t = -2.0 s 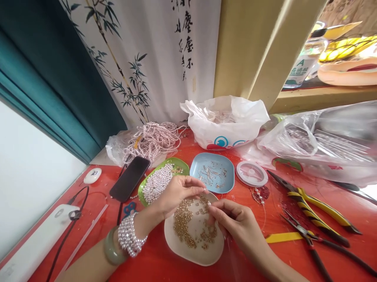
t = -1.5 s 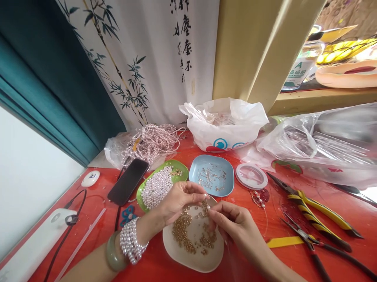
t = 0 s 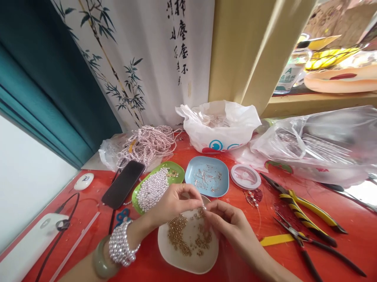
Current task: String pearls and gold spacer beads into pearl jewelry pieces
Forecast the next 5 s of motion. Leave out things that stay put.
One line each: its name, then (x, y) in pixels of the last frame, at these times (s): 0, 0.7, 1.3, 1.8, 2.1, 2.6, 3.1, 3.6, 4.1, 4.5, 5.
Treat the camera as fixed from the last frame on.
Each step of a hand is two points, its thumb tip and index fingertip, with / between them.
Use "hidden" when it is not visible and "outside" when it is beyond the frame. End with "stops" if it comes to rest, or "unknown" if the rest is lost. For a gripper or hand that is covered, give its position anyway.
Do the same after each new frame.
thin wire strung with pearls and gold beads: (253, 198) (239, 203) (249, 205) (248, 204) (260, 200) (263, 208) (282, 213) (289, 215) (282, 209) (282, 214) (226, 181)
left hand: (202, 203)/(202, 206) (165, 161)/(165, 163) (159, 157)/(157, 157) (179, 176)/(179, 179) (199, 203)/(200, 207) (204, 180)/(206, 182) (221, 179)/(222, 179) (220, 176)/(226, 177) (260, 213)/(272, 212) (257, 192)/(259, 193) (217, 169)/(217, 165)
right hand: (203, 210)/(203, 215) (224, 200)/(227, 210) (238, 198)/(241, 206) (256, 175)/(250, 179) (211, 223)/(199, 216) (252, 169)/(248, 175) (271, 164)/(264, 172) (268, 168)/(262, 177) (295, 167)/(291, 179) (344, 160)/(311, 155) (236, 191)/(233, 200)

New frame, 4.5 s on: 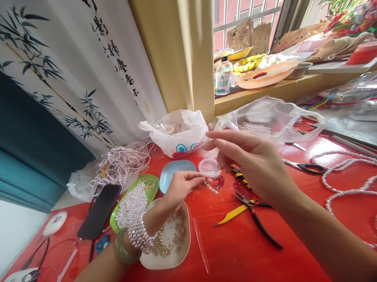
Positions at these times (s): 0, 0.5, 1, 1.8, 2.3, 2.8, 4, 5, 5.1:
thin wire strung with pearls and gold beads: (211, 188) (177, 176) (175, 177) (171, 186) (170, 187) (169, 186) stops
left hand: (206, 178)/(209, 178) (170, 169)/(171, 165) (166, 169)/(171, 167) (178, 188)/(181, 187) (177, 188)/(179, 189) (178, 186)/(178, 186) (178, 186)/(178, 187) (175, 186)/(178, 182) (176, 185)/(178, 183)
right hand: (214, 141)/(206, 143) (183, 182)/(185, 190) (182, 181)/(185, 189) (181, 187)/(185, 194) (180, 187)/(185, 193) (180, 183)/(184, 191) (184, 188)/(186, 194) stops

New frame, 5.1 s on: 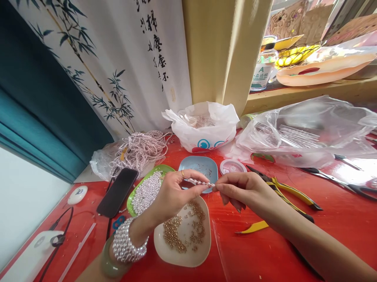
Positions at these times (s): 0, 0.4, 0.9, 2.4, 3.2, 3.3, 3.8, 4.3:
thin wire strung with pearls and gold beads: (200, 183) (202, 182) (200, 183) (252, 203) (256, 195) (253, 198) (242, 200) (241, 202)
left hand: (207, 186)/(209, 183) (209, 187)/(210, 175) (201, 169)/(213, 178) (213, 167)/(216, 169) (189, 175)/(192, 172) (195, 177)/(198, 176) (201, 179)/(203, 179) (191, 186)/(192, 187)
right hand: (216, 187)/(217, 197) (213, 184)/(217, 197) (222, 165)/(219, 177) (290, 126)/(284, 123) (286, 132)/(282, 114) (267, 142)/(264, 124) (240, 157)/(236, 149) (226, 170)/(230, 167)

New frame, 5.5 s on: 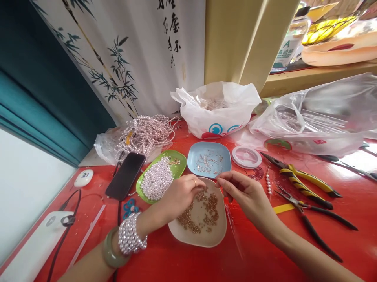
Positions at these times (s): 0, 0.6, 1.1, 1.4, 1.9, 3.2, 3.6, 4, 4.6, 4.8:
thin wire strung with pearls and gold beads: (269, 184) (266, 181) (262, 180) (264, 180) (266, 179) (265, 178) (268, 178) (268, 179) (271, 181) (272, 181)
pale pink pearl: hidden hidden hidden hidden hidden (199, 188) (206, 195) (207, 196) stops
left hand: (202, 188)/(209, 188) (202, 199)/(208, 199) (208, 200)/(211, 200) (207, 192)/(207, 191) (206, 192)/(204, 189) (198, 187)/(196, 186) (208, 195)/(205, 193) (208, 197)/(206, 194) (208, 199)/(205, 198) (208, 199)/(205, 198)
right hand: (219, 180)/(216, 183) (219, 189)/(216, 194) (214, 195)/(211, 198) (211, 201)/(210, 209) (214, 203)/(218, 214) (215, 201)/(220, 214) (219, 209)/(226, 219) (219, 210)/(225, 218) stops

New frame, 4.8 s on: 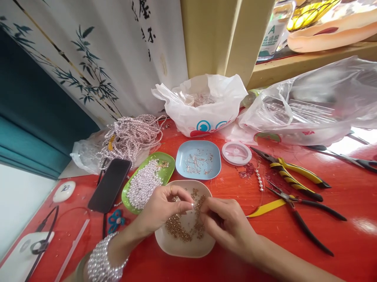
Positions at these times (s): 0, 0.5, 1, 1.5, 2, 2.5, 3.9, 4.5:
thin wire strung with pearls and gold beads: (260, 180) (258, 179) (251, 194) (235, 192) (216, 190) (224, 152) (231, 158) (230, 158)
left hand: (195, 205)/(193, 204) (189, 194)/(188, 194) (189, 206)/(192, 208) (190, 204)/(191, 206) (183, 195)/(187, 198) (195, 198)/(197, 201) (201, 193)/(200, 194) (201, 194)/(200, 195)
right hand: (207, 215)/(210, 227) (208, 205)/(210, 217) (231, 157)/(228, 163) (222, 164)/(220, 172) (232, 126)/(225, 136) (279, 78)/(259, 92) (207, 207)/(211, 222) (205, 206)/(209, 221)

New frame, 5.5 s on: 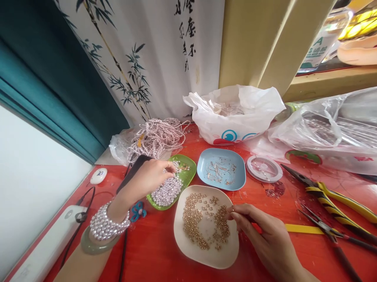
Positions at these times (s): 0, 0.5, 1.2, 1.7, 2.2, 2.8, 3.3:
pale pink pearl: hidden hidden (218, 198) (218, 196) (220, 202) (220, 204) (222, 209)
left hand: (174, 174)/(178, 174) (176, 182)/(179, 186) (222, 201)/(221, 198) (219, 196)/(216, 194) (223, 203)/(218, 200) (225, 206)/(217, 203) (225, 212)/(219, 206)
right hand: (233, 212)/(230, 218) (229, 216)/(226, 216) (228, 216)/(224, 217) (228, 212)/(229, 229) (227, 215)/(229, 230) (228, 218)/(231, 233) (230, 217)/(231, 233)

